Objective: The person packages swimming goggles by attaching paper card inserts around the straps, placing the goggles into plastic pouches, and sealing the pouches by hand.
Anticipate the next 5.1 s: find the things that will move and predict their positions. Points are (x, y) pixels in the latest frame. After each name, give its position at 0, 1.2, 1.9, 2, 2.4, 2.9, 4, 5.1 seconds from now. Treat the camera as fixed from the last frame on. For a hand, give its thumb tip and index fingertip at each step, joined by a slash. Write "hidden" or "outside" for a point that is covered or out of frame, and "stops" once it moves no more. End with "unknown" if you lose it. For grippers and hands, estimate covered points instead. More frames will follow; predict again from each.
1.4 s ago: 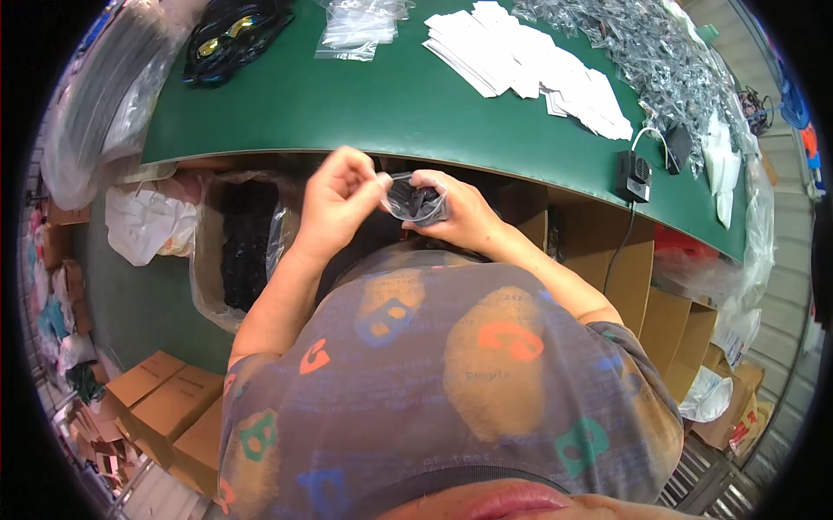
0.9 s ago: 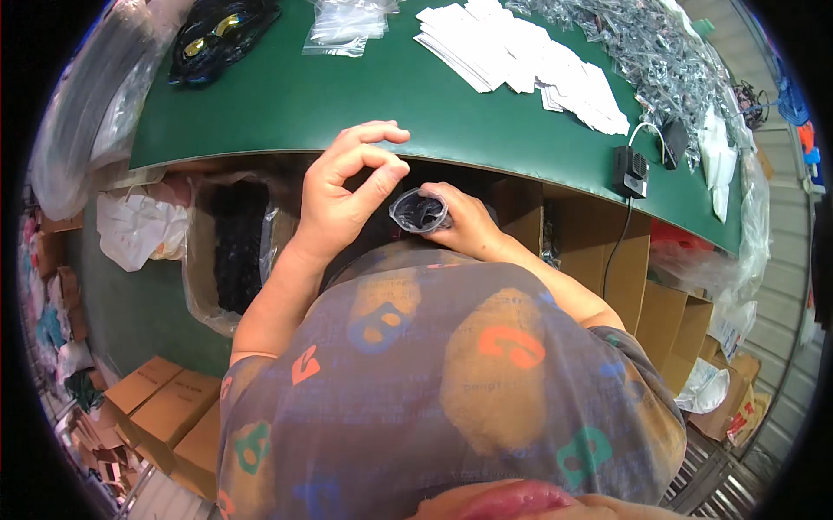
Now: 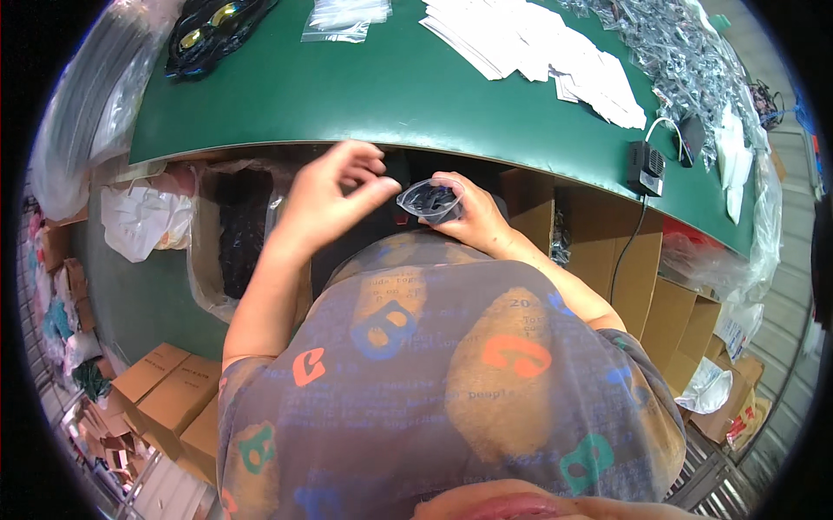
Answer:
clear zip pouch with black goggles: (429, 201) (441, 219) (446, 214) (450, 215) (464, 217) (463, 212) (461, 213) (449, 210)
left hand: (385, 186)/(381, 160) (440, 215)/(445, 200) (433, 219)/(438, 211) (439, 214)/(445, 206) (454, 210)/(458, 203) (448, 215)/(451, 176) (455, 214)/(453, 163) (461, 218)/(458, 158)
right hand: (425, 222)/(434, 180) (423, 233)/(422, 191) (432, 240)/(432, 186) (461, 220)/(451, 179) (481, 195)/(476, 191) (491, 188)/(480, 193) (473, 201)/(474, 194) (463, 208)/(462, 195)

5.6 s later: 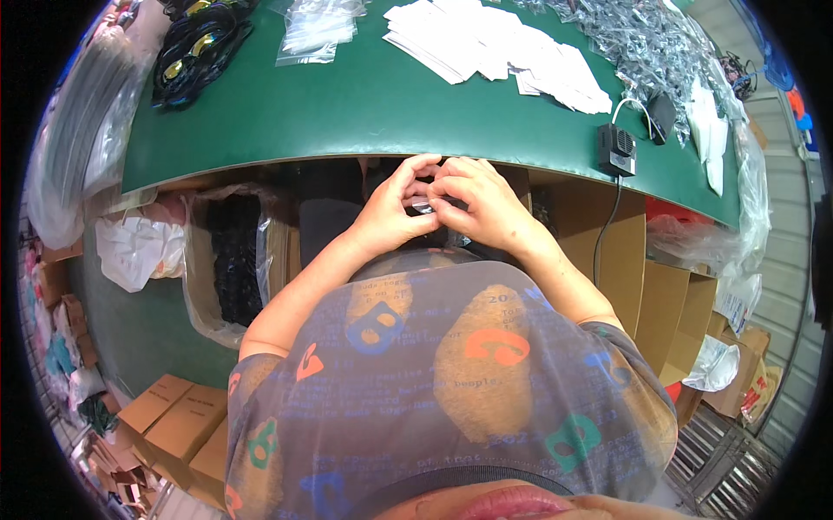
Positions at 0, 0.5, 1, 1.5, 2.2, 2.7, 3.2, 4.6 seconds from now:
clear zip pouch with black goggles: (424, 212) (428, 218) (434, 217) (437, 225) hidden hidden hidden hidden
black swimming goggles: hidden hidden hidden hidden hidden hidden outside (261, 56)
left hand: (442, 219)/(440, 158) (451, 217)/(439, 152) (438, 214)/(423, 154) (427, 220)/(423, 212) (334, 156)/(328, 156) (283, 109)/(274, 106) (284, 115)/(272, 108) (277, 97)/(282, 76)
right hand: (438, 208)/(432, 198) (430, 211)/(433, 204) (449, 201)/(450, 173) (453, 221)/(449, 210) (580, 199)/(589, 173) (325, 68)/(325, 65) outside outside

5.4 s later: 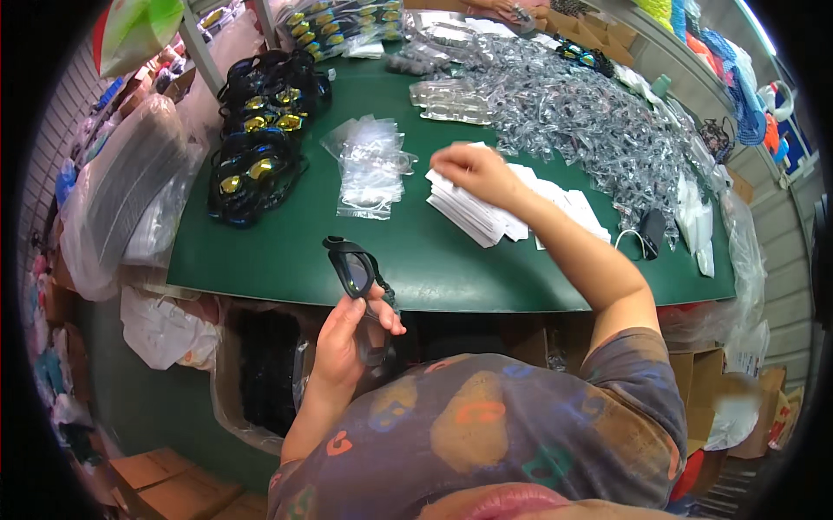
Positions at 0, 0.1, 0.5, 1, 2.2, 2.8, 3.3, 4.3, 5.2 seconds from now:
black swimming goggles: (364, 302) (365, 298) (354, 293) (354, 287) (343, 275) (374, 238) (376, 246) (400, 317) (415, 292)
clear plastic goggle insert: (394, 159) (394, 159) (388, 161) (386, 150) (360, 143) (369, 242) (374, 250) (398, 321) (409, 291)
small clear accessory packet: hidden hidden hidden hidden hidden hidden hidden (501, 136) (411, 302)
left hand: (355, 297)/(378, 290) (357, 297)/(381, 289) (346, 291)/(370, 282) (347, 286)/(370, 276) (337, 268)/(357, 259) (344, 231)/(378, 219) (374, 257)/(385, 248) (401, 313)/(414, 306) (417, 300)/(429, 286)
right hand: (435, 174)/(430, 170) (426, 145)/(429, 141) (394, 152)/(402, 148) (388, 144)/(395, 138) (382, 144)/(378, 140) (391, 239)/(379, 208) (405, 259)/(411, 193) (508, 144)/(510, 143) (473, 262)/(456, 256)

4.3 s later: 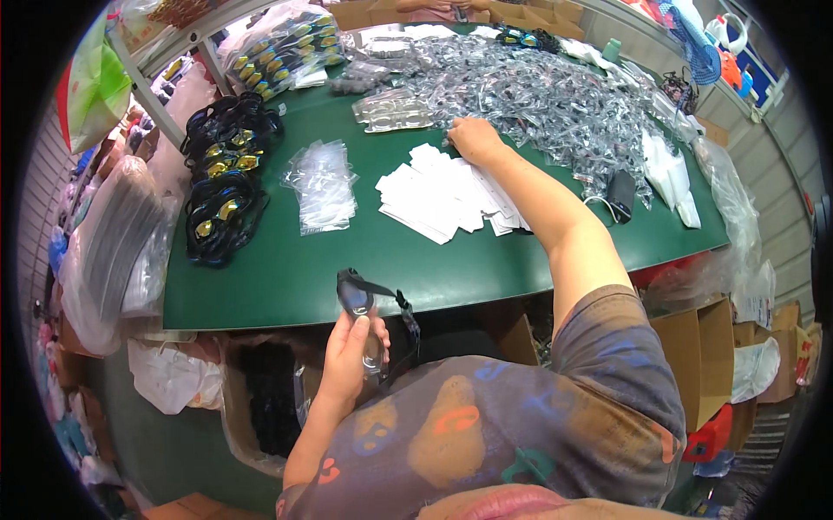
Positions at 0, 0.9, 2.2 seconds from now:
black swimming goggles: (366, 321) (376, 295) (368, 289)
clear plastic goggle insert: (364, 325) (370, 294) (365, 287)
small clear accessory packet: (450, 134) (374, 305) (372, 303)
left hand: (366, 316)/(378, 309) (377, 302)/(390, 288) (380, 307)/(375, 274)
right hand: (458, 140)/(460, 139) (428, 257)/(410, 255) (471, 149)/(469, 139)

